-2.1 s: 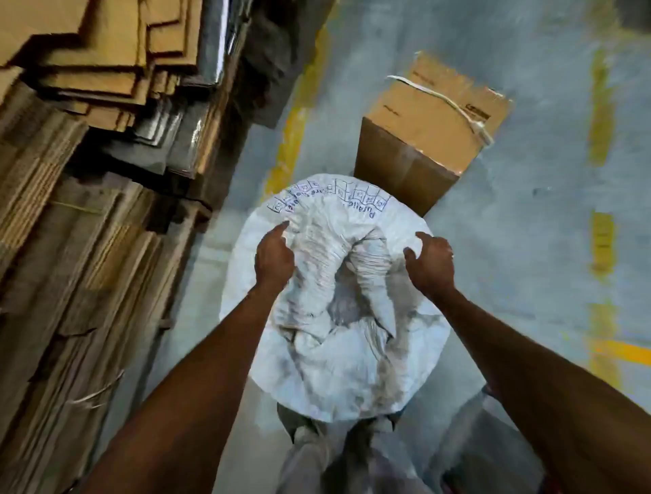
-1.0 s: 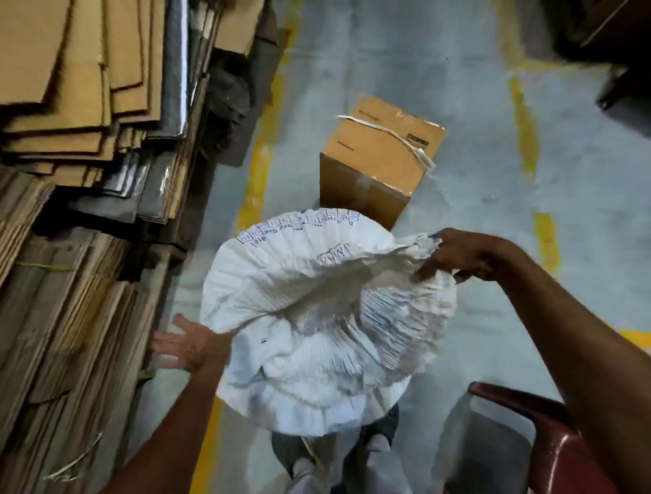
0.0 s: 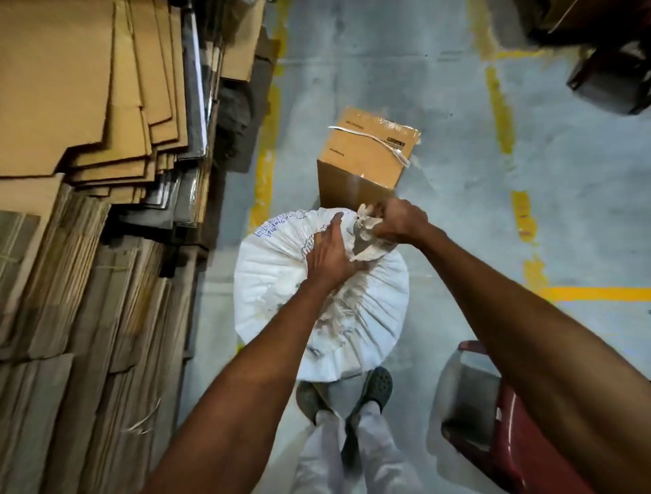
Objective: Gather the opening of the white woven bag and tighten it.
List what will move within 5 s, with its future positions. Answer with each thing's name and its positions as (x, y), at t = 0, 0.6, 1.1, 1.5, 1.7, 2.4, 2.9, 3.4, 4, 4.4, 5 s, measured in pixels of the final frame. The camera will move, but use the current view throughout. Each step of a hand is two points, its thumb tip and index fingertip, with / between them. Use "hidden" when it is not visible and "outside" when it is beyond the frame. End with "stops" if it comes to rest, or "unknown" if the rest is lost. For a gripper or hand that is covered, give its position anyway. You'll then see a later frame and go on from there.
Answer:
left hand: (373, 263)/(338, 214) (368, 257)/(364, 231) (353, 257)/(356, 236) (333, 236)/(329, 239) (336, 248)/(334, 253) (313, 252)/(314, 246) (334, 245)/(330, 236) (290, 261)/(300, 252) (353, 282)/(301, 237) (286, 259)/(300, 250) (312, 281)/(293, 245)
right hand: (372, 230)/(372, 213) (382, 216)/(381, 217) (384, 222)/(379, 226) (360, 288)/(382, 220) (332, 256)/(337, 225) (349, 271)/(350, 262) (328, 255)/(325, 242) (339, 264)/(338, 259) (327, 248)/(331, 239) (331, 264)/(337, 259) (320, 260)/(326, 248)

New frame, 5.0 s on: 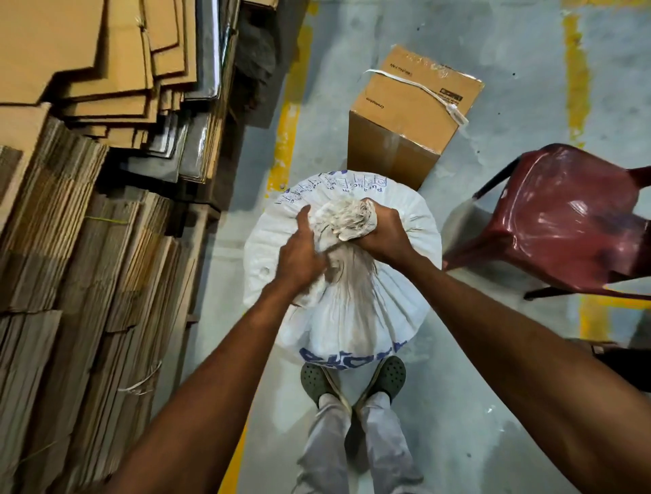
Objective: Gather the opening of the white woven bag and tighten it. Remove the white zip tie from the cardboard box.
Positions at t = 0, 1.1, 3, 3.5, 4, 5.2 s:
white woven bag: (343, 270) (342, 271) (326, 263) (328, 270) (333, 269) (343, 262)
white zip tie: (424, 89) (424, 89) (424, 89) (424, 89) (424, 89) (385, 163)
left hand: (331, 259)/(312, 211) (310, 244)/(308, 216) unknown
right hand: (344, 234)/(354, 219) (345, 246)/(346, 235) (331, 235)/(343, 227) (333, 241)/(334, 221) (366, 192)/(367, 196) (403, 190)/(395, 197)

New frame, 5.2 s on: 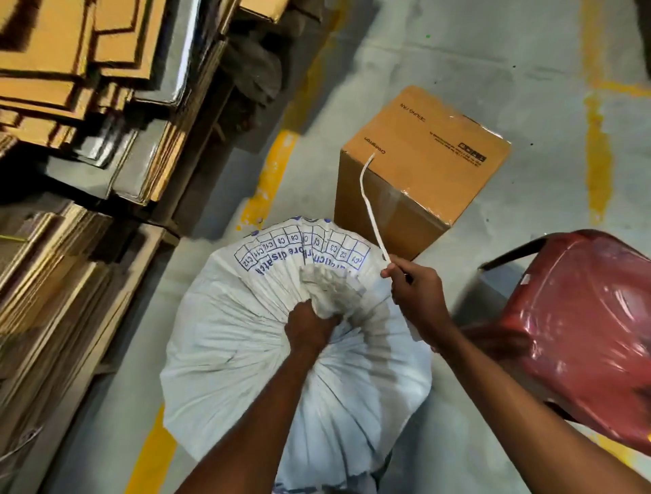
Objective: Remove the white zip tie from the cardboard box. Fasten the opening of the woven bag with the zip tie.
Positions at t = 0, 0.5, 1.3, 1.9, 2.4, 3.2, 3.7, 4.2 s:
white woven bag: (296, 351) (270, 367) (278, 361) (282, 363) (281, 359) (285, 358) stops
white zip tie: (374, 226) (188, 260) (270, 322) (325, 364) (308, 337) (314, 337) (317, 326) (315, 328)
left hand: (344, 313)/(324, 311) (274, 332)/(279, 324) (250, 352)/(250, 323) (301, 368)/(304, 353) (292, 344)/(310, 339) (296, 310)/(297, 325) (302, 329)/(305, 330) (306, 338)/(300, 345)
right hand: (394, 269)/(382, 275) (265, 350)/(268, 306) (269, 352)/(291, 313) (303, 341)/(307, 336) (318, 344)/(302, 335) (326, 337)/(312, 334) (326, 323)/(315, 322) (330, 322)/(318, 320)

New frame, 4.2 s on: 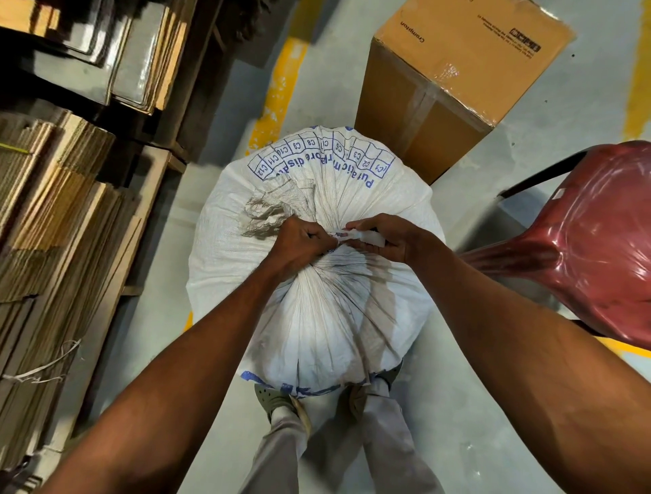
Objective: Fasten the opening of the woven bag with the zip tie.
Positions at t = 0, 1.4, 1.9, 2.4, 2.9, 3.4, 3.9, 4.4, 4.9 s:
white zip tie: (346, 235) (346, 241) (348, 248) (328, 256) stops
left hand: (339, 242)/(332, 250) (338, 240)/(332, 238) (337, 252)/(343, 246) (303, 255)/(312, 247) (311, 259)/(310, 255) (318, 259)/(322, 246) (313, 254)/(320, 253) (328, 258)/(322, 254) (299, 249)/(298, 254)
right hand: (359, 232)/(346, 231) (352, 232)/(352, 234) (381, 249)/(376, 239) (345, 243)/(346, 247) (338, 250)/(337, 261) (326, 246)/(339, 260) (324, 259)/(328, 258) (330, 256)/(333, 260) (336, 259)/(339, 259)

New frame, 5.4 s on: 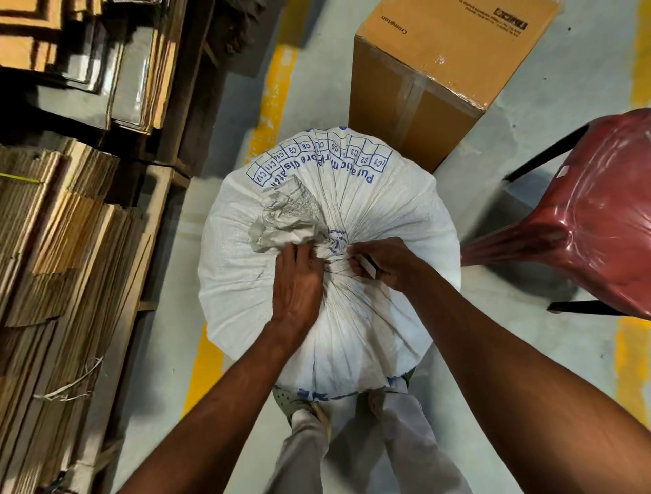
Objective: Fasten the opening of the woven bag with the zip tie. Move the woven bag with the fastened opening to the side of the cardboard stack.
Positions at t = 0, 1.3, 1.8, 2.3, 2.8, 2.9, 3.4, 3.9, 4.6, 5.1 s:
white woven bag: (330, 263) (329, 260) (324, 279) (320, 280) (318, 280) (316, 278) (260, 299) outside hidden hidden
white zip tie: (341, 257) (341, 248) (337, 278) (334, 283) (329, 276) (322, 267) hidden hidden hidden hidden
left hand: (307, 269)/(314, 268) (339, 203)/(306, 183) (333, 210)/(331, 227) (331, 236)/(313, 216) (316, 219)/(318, 243) (310, 229)/(314, 238) (159, 170)/(186, 185) unknown
right hand: (346, 255)/(351, 252) (352, 240)/(353, 244) (328, 228)/(322, 226) (336, 226)/(339, 228) (322, 230)/(336, 230) (321, 220)/(330, 240) (172, 155)/(216, 186) unknown

